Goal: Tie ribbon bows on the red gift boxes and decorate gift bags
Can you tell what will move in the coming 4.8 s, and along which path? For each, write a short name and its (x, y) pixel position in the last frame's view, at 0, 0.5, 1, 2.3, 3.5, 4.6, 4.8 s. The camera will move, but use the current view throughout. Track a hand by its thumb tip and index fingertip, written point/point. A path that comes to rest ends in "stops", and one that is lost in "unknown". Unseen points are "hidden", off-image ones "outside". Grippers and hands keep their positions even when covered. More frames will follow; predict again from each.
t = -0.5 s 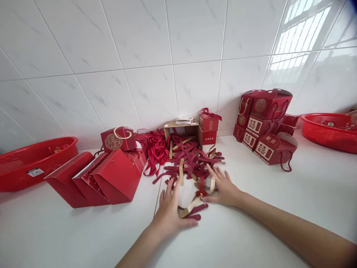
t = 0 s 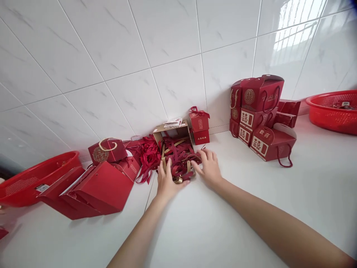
pile of red and gold leather straps: (178, 159) (178, 157) (175, 151) (177, 146) (177, 143) (176, 147) (176, 147)
red gift box with gold rope handles: (107, 152) (107, 152) (107, 152) (107, 152) (107, 152) (113, 153) (112, 138)
right hand: (194, 162)/(197, 151) (185, 161)/(189, 158) (173, 179)/(176, 178) (186, 163)/(183, 163) (186, 163)/(184, 163) (187, 165)/(186, 165) (187, 165)/(186, 165)

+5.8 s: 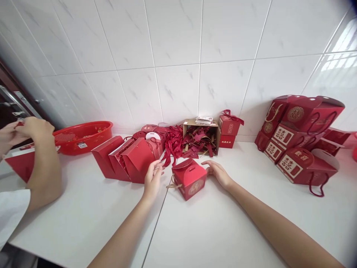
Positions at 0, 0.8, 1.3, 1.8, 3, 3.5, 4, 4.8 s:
red gift box with gold rope handles: (190, 179) (190, 185) (196, 192) (195, 192) (198, 210) (198, 210) (198, 210) (207, 215)
red satin ribbon: hidden hidden hidden (167, 164) (216, 186) (258, 186) (265, 210) (280, 257)
left hand: (161, 166)/(162, 160) (182, 180)/(182, 164) (169, 168)/(181, 169) (172, 174)/(168, 168) (193, 246)/(181, 248) outside (172, 208)/(172, 206) (201, 208)/(206, 193)
right hand: (208, 161)/(201, 165) (192, 160)/(191, 151) (193, 156)/(194, 152) (206, 166)/(201, 176) (249, 171)/(242, 190) (341, 124)/(355, 122) unknown

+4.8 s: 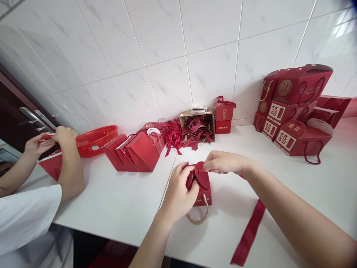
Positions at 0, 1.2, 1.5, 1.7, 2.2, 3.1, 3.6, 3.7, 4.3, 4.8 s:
red gift box with gold rope handles: (200, 186) (196, 188) (196, 187) (197, 187) (199, 191) (204, 195) (203, 191) (203, 191) (203, 191) (200, 202)
red satin ribbon: (258, 208) (230, 181) (209, 167) (212, 165) (222, 190) (225, 195) (202, 176) (202, 176) (215, 177) (207, 191)
left hand: (193, 181)/(198, 169) (185, 157)/(188, 156) (185, 184)/(177, 167) (181, 182)/(174, 170) (175, 184)/(170, 175) (182, 192)/(183, 181) (145, 193)/(143, 190) (153, 189)/(151, 186) (192, 180)/(186, 186) (185, 195)/(171, 203)
right hand: (207, 171)/(218, 166) (194, 156)/(195, 164) (231, 123)/(229, 131) (273, 106)/(265, 115) (187, 165)/(187, 169) (184, 174)/(185, 176) (213, 155)/(218, 164) (219, 162)/(221, 172) (220, 174)/(226, 183) (222, 186)/(232, 191)

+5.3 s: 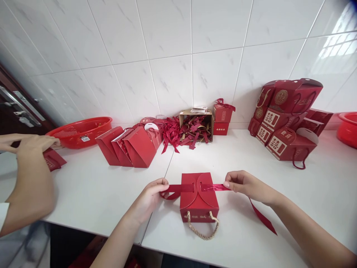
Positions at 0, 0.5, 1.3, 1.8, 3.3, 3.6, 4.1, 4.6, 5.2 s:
red satin ribbon: (201, 188) (199, 186) (199, 189) (200, 189) (210, 179) (210, 178) (188, 152) (190, 160) (197, 188)
left hand: (170, 186)/(164, 192) (162, 182)/(144, 190) (157, 198)/(154, 199) (174, 202)/(178, 206) (168, 119)/(174, 117) (168, 120)/(171, 104) (194, 151)/(174, 113) (187, 157)/(185, 133) (146, 199)/(152, 195)
right hand: (223, 183)/(231, 191) (226, 185)/(237, 190) (226, 180)/(227, 178) (222, 203)/(220, 206) (222, 113)/(218, 124) (225, 108)/(220, 118) (193, 152)/(188, 159) (209, 161)/(187, 164) (261, 187)/(256, 180)

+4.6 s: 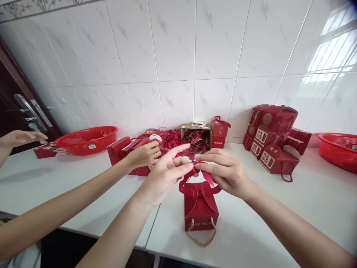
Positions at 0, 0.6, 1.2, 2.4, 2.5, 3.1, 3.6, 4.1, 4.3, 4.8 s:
red satin ribbon: (196, 167) (198, 195) (199, 197) (199, 201) (199, 200) (199, 201) (201, 196) (200, 197) (197, 197) (197, 201)
left hand: (194, 164)/(191, 146) (153, 204)/(158, 200) (191, 200)/(185, 193) (192, 200)/(177, 208) (192, 200)/(179, 208) (186, 214)/(184, 220) (191, 201)/(201, 195) (192, 194)/(196, 197) (181, 192)/(182, 195) (179, 192)/(176, 198)
right hand: (210, 168)/(195, 170) (254, 196)/(250, 190) (206, 192)/(203, 180) (206, 207)/(203, 207) (208, 203)/(207, 203) (221, 190)/(225, 202) (199, 204)/(199, 204) (207, 201)/(212, 203) (215, 200)/(219, 203) (218, 208)/(223, 213)

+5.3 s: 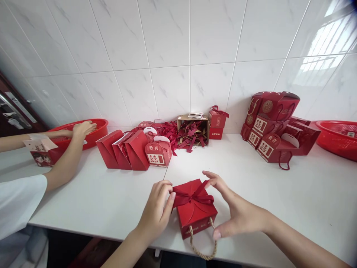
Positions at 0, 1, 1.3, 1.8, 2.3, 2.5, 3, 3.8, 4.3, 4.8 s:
red gift box with gold rope handles: (195, 208) (217, 138) stops
red satin ribbon: (192, 197) (218, 130) stops
small red arch-top gift box with red cord: (158, 154) (158, 154) (158, 154) (178, 157) (172, 155) (163, 154) (159, 153) stops
dark red leather strap: hidden hidden hidden hidden hidden hidden (189, 149) (186, 168) (187, 171) (185, 172)
left hand: (172, 193)/(175, 197) (180, 171)/(176, 162) (164, 158)/(146, 150) (175, 161)/(164, 150) (176, 162)/(159, 148) (168, 158)/(149, 148) (168, 158)/(156, 147) (186, 169)/(184, 171) (187, 168)/(186, 171) (186, 164)/(182, 165)
right hand: (213, 237)/(202, 194) (215, 143)/(226, 135) (223, 140)/(232, 136) (208, 147)/(208, 140) (188, 169)/(180, 159) (182, 181)/(176, 181) (188, 151)/(188, 149) (189, 166)/(188, 170) stops

